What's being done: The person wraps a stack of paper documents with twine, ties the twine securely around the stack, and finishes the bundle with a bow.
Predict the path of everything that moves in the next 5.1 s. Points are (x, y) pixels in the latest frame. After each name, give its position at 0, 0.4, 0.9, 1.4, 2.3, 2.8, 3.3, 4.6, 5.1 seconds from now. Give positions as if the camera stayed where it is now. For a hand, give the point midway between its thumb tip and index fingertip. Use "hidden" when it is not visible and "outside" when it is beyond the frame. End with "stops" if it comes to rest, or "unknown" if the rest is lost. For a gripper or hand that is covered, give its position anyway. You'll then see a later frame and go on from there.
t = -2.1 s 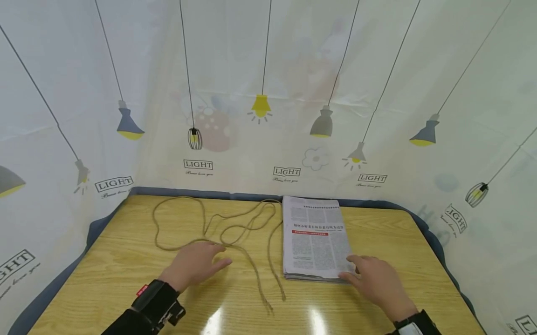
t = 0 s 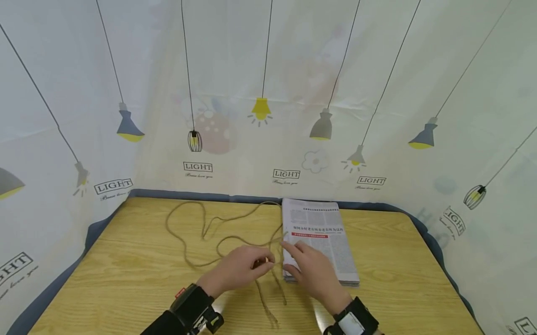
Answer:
brown twine: (243, 242) (267, 265) (250, 256) (257, 250) (250, 281) (255, 273) (257, 271) (241, 287) (242, 288)
left hand: (275, 261) (263, 262) (227, 243) (214, 249) (235, 263) (250, 265) (255, 266) (172, 237) unknown
right hand: (282, 253) (286, 265) (305, 258) (340, 247) (314, 253) (262, 286) (263, 280) (301, 267) (318, 262)

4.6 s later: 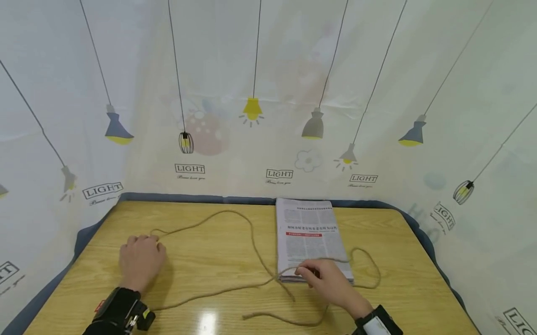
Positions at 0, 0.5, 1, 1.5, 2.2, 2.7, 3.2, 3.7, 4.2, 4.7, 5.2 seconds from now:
brown twine: (235, 288) (237, 290) (244, 288) (260, 304) (259, 307) (259, 307) (259, 305) (261, 302) (262, 293) stops
right hand: (296, 267) (312, 261) (307, 289) (345, 302) (369, 284) (363, 288) (354, 288) (343, 292) (334, 298) (358, 304) (363, 293)

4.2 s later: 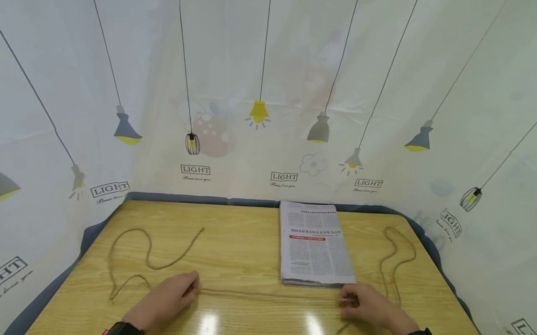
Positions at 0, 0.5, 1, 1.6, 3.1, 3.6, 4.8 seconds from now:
left hand: (202, 285) (186, 282) (185, 281) (180, 281) (182, 285) (180, 287) (178, 285)
right hand: (337, 302) (361, 309) (366, 298) (363, 294) (373, 306) (354, 297) (364, 297)

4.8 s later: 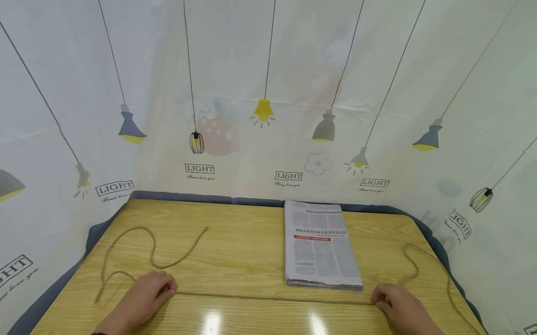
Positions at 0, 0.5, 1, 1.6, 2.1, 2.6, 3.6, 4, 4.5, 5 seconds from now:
brown twine: (268, 299) (270, 296) (271, 287) (281, 290) stops
left hand: (182, 285) (181, 283) (190, 278) (254, 262) (286, 252) (292, 256) (289, 261) stops
right hand: (371, 298) (371, 299) (366, 289) (347, 258) (347, 251) (348, 253) (351, 253) (346, 251) stops

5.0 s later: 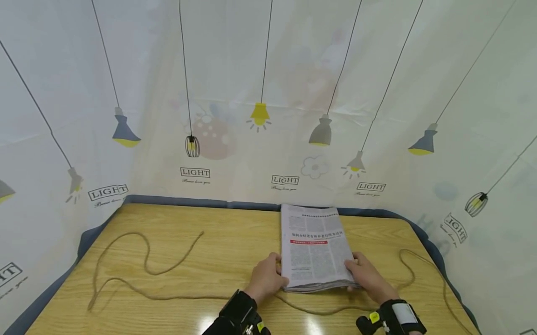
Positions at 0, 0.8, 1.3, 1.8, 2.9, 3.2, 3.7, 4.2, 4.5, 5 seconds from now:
stack of newspapers: (316, 248) (315, 244) (307, 251) (289, 254) (260, 288) (259, 295) (261, 295) (264, 293) stops
left hand: (285, 266) (286, 254) (279, 248) (257, 239) (233, 273) (232, 282) stops
right hand: (345, 252) (345, 252) (337, 257) (319, 257) (294, 284) (292, 294) (295, 290) (297, 286) stops

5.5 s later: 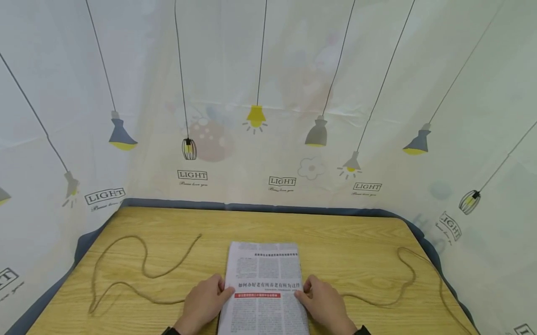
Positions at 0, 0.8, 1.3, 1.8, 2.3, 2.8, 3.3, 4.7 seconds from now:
brown twine: (168, 302) (168, 302) (168, 302) (198, 299) stops
left hand: (232, 285) (231, 282) (195, 257) (184, 261) (183, 262) (190, 253) (205, 245) (267, 257)
right hand: (299, 287) (300, 286) (309, 276) (313, 275) (315, 275) (313, 275) (309, 273) (274, 254)

